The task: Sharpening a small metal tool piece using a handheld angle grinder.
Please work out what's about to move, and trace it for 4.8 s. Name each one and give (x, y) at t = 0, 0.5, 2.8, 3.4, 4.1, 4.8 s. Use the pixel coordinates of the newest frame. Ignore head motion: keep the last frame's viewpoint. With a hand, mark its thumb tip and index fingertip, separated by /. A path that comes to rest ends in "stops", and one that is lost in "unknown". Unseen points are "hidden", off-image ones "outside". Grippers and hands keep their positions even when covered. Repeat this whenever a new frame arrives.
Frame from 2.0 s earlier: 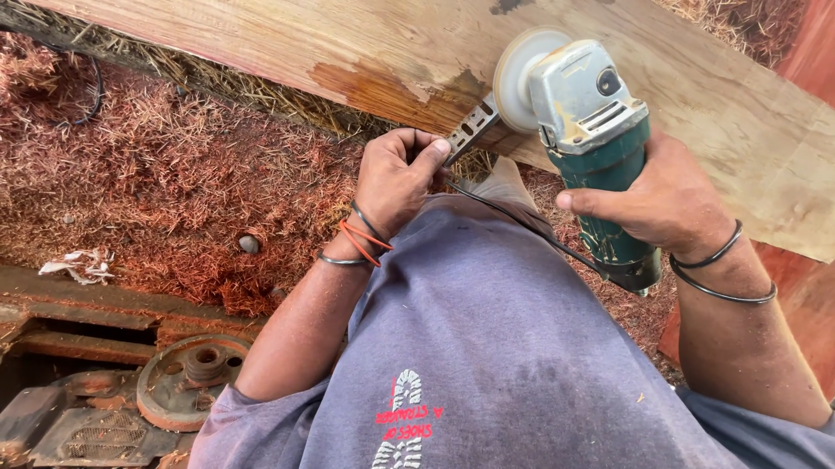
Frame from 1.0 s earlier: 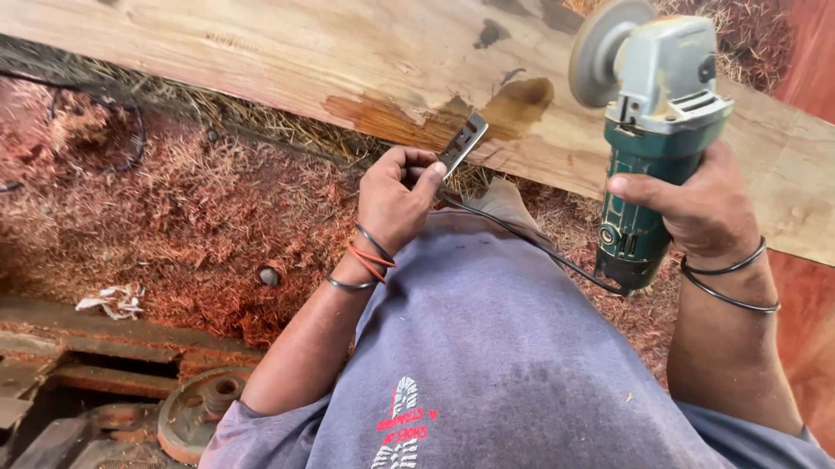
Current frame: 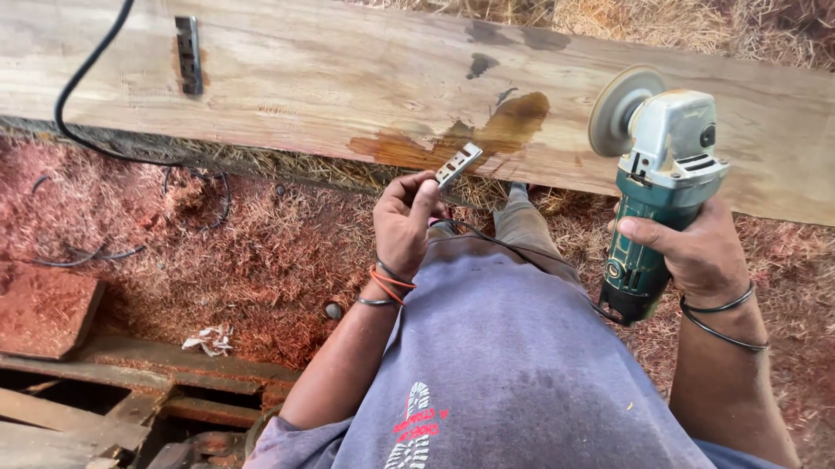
green and silver angle grinder: (660, 198) (695, 214) hidden (643, 103) (660, 105) (686, 115)
small slotted metal planer blade: (455, 167) hidden hidden hidden (375, 53) (469, 95)
left hand: (433, 189)/(433, 177) outside outside outside (378, 91)/(377, 23) (455, 100)/(441, 59)
right hand: (627, 231)/(638, 189) (655, 248)/(670, 211) unknown

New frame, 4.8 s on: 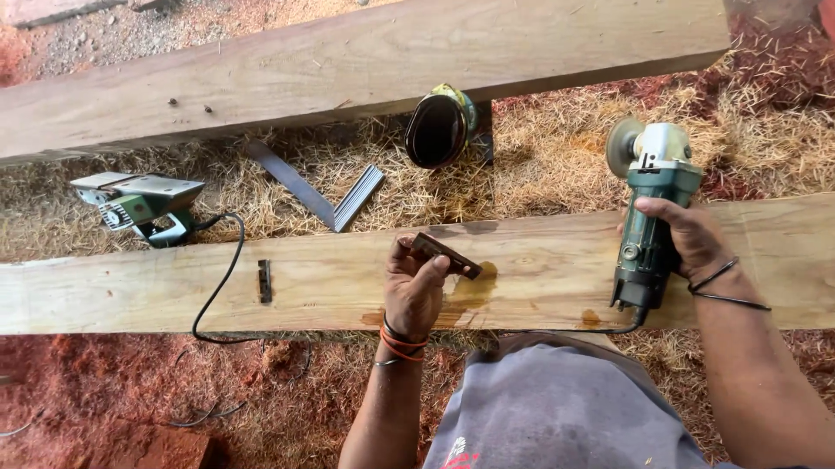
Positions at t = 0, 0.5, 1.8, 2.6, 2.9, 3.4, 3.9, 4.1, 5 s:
green and silver angle grinder: (655, 206) (664, 206) (669, 195) (672, 192) (672, 192) (672, 191) (676, 189) (675, 190) (692, 183)
small slotted metal planer blade: (446, 257) (452, 274) (460, 304) (466, 296) (463, 295) (458, 299) (457, 299) (464, 300) (451, 293)
left hand: (439, 262)/(423, 243) (449, 283)/(424, 253) (451, 312)/(428, 296) (450, 300)/(442, 285) (449, 302)/(437, 287) (441, 304)/(426, 275) (440, 301)/(428, 278) (439, 311)/(426, 294) (438, 307)/(434, 294)
right hand: (645, 207)/(635, 199) (654, 207)/(645, 193) (657, 201)/(649, 182) (662, 197)/(652, 183) (662, 196)/(652, 182) (661, 195)/(652, 179) (667, 193)/(657, 179) (667, 195)/(657, 182) (680, 188)/(668, 166)

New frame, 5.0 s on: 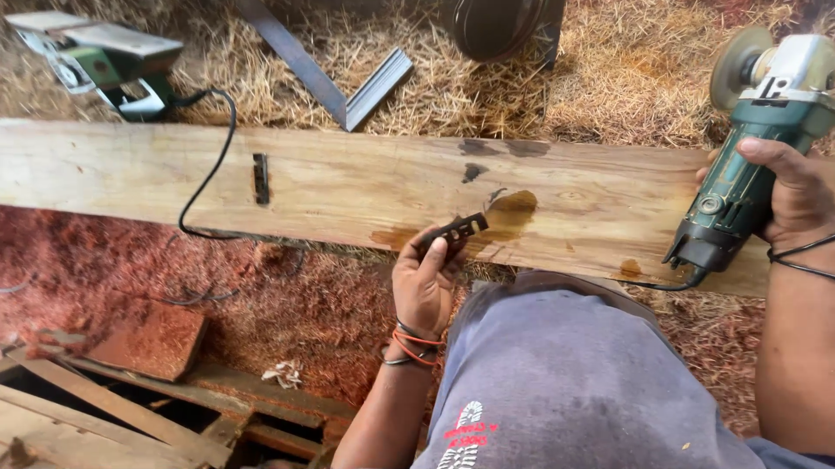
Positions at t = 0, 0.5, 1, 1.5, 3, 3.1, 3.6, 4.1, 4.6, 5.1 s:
green and silver angle grinder: (759, 145) (717, 144) (608, 231) (540, 258) (514, 270) (512, 272) (518, 268) (527, 264) (513, 271) (511, 274)
small slotted metal planer blade: (455, 232) (480, 262) (465, 241) (459, 244) (449, 251) (448, 254) (450, 251) (452, 249) (447, 254) (446, 257)
left hand: (439, 245)/(435, 229) (458, 265)/(461, 264) (455, 265)/(454, 265) (452, 263)/(451, 263) stops
right hand: (746, 149)/(733, 120) (704, 158)/(709, 136) (590, 271)/(598, 224) (525, 299)/(542, 258) (500, 311)/(514, 262) (499, 314)/(510, 265) (500, 309)/(517, 256) (508, 306)/(530, 254) (501, 314)/(513, 265) (500, 315)/(507, 267)

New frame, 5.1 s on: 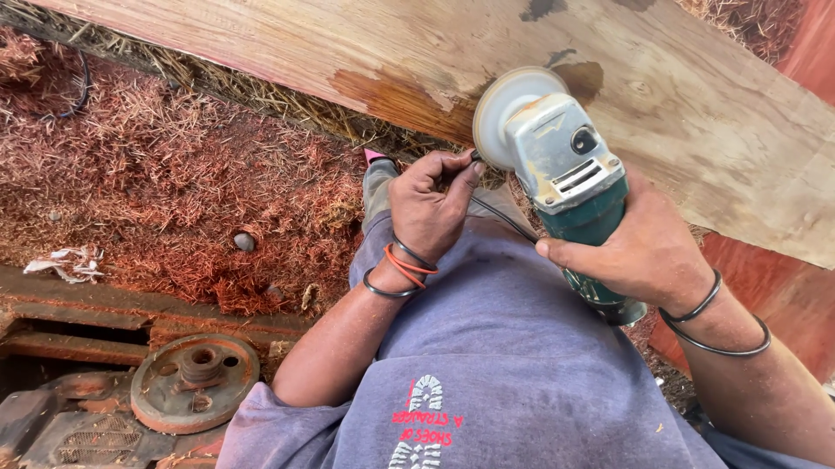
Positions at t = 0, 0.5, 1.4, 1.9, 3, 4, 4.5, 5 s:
green and silver angle grinder: (578, 202) (577, 201) (593, 192) (615, 178) (628, 171) (581, 194) (609, 180) (648, 166)
small slotted metal planer blade: (475, 155) (473, 155) (487, 149) (496, 141) (501, 137) (479, 152) (500, 145) (505, 136)
right hand: (552, 251)/(565, 190) (552, 250)/(565, 191) (559, 243)/(585, 180) (582, 227)/(609, 171) (593, 218)/(611, 173) (554, 244)/(572, 182) (577, 230)/(600, 179) (613, 209)/(631, 164)

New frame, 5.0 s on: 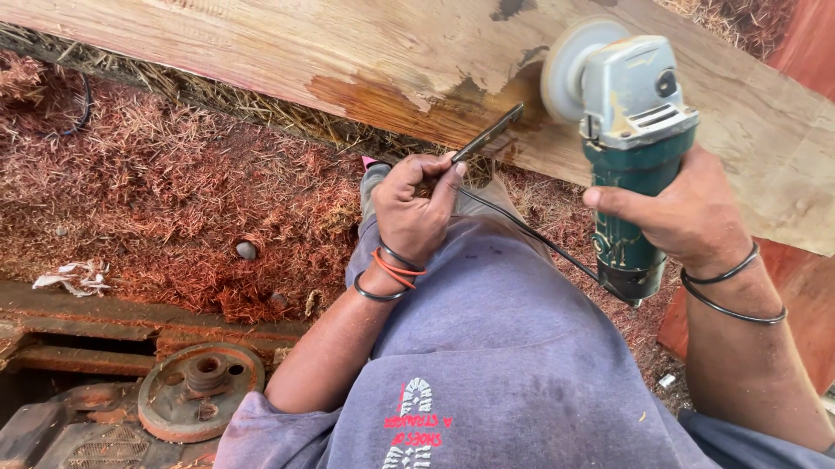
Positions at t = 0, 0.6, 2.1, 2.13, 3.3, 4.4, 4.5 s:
green and silver angle grinder: (631, 158) (633, 165) (563, 188) (561, 188) (557, 189) (641, 153) (660, 147)
small slotted metal planer blade: (487, 134) (486, 134) (461, 147) (460, 148) (456, 149) (484, 131) (481, 142)
right hand: (598, 202)/(616, 157) (599, 214)/(614, 166) (534, 240)/(557, 177) (532, 241)/(555, 177) (529, 243)/(547, 180) (609, 195)/(622, 147) (632, 188)/(645, 149)

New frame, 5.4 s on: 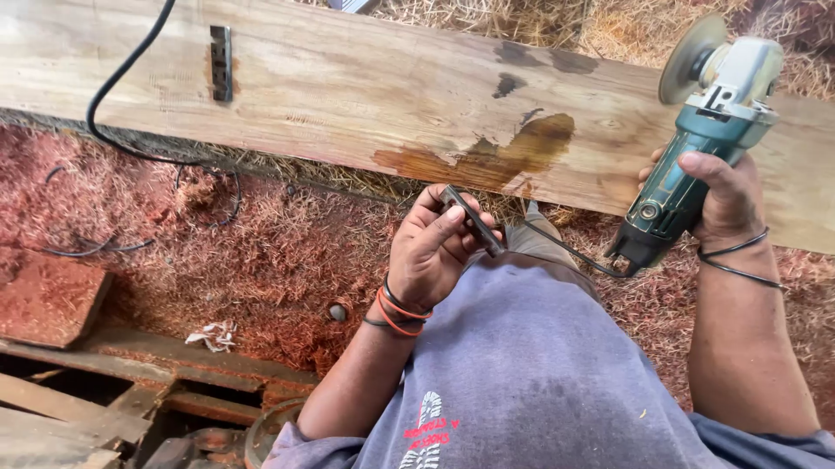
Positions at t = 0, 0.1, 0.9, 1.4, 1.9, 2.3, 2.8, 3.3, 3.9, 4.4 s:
small slotted metal planer blade: (472, 220) (474, 221) (474, 214) (470, 219) (482, 243) (478, 249) (460, 262) stops
left hand: (454, 213)/(452, 200) (456, 214)/(454, 201) (452, 211)/(444, 193) (447, 212)/(447, 190) (459, 239)/(446, 214) (461, 242)/(452, 211) (445, 249)/(454, 214) (439, 249)/(455, 211) (445, 243)/(461, 218) (443, 237)/(459, 221)

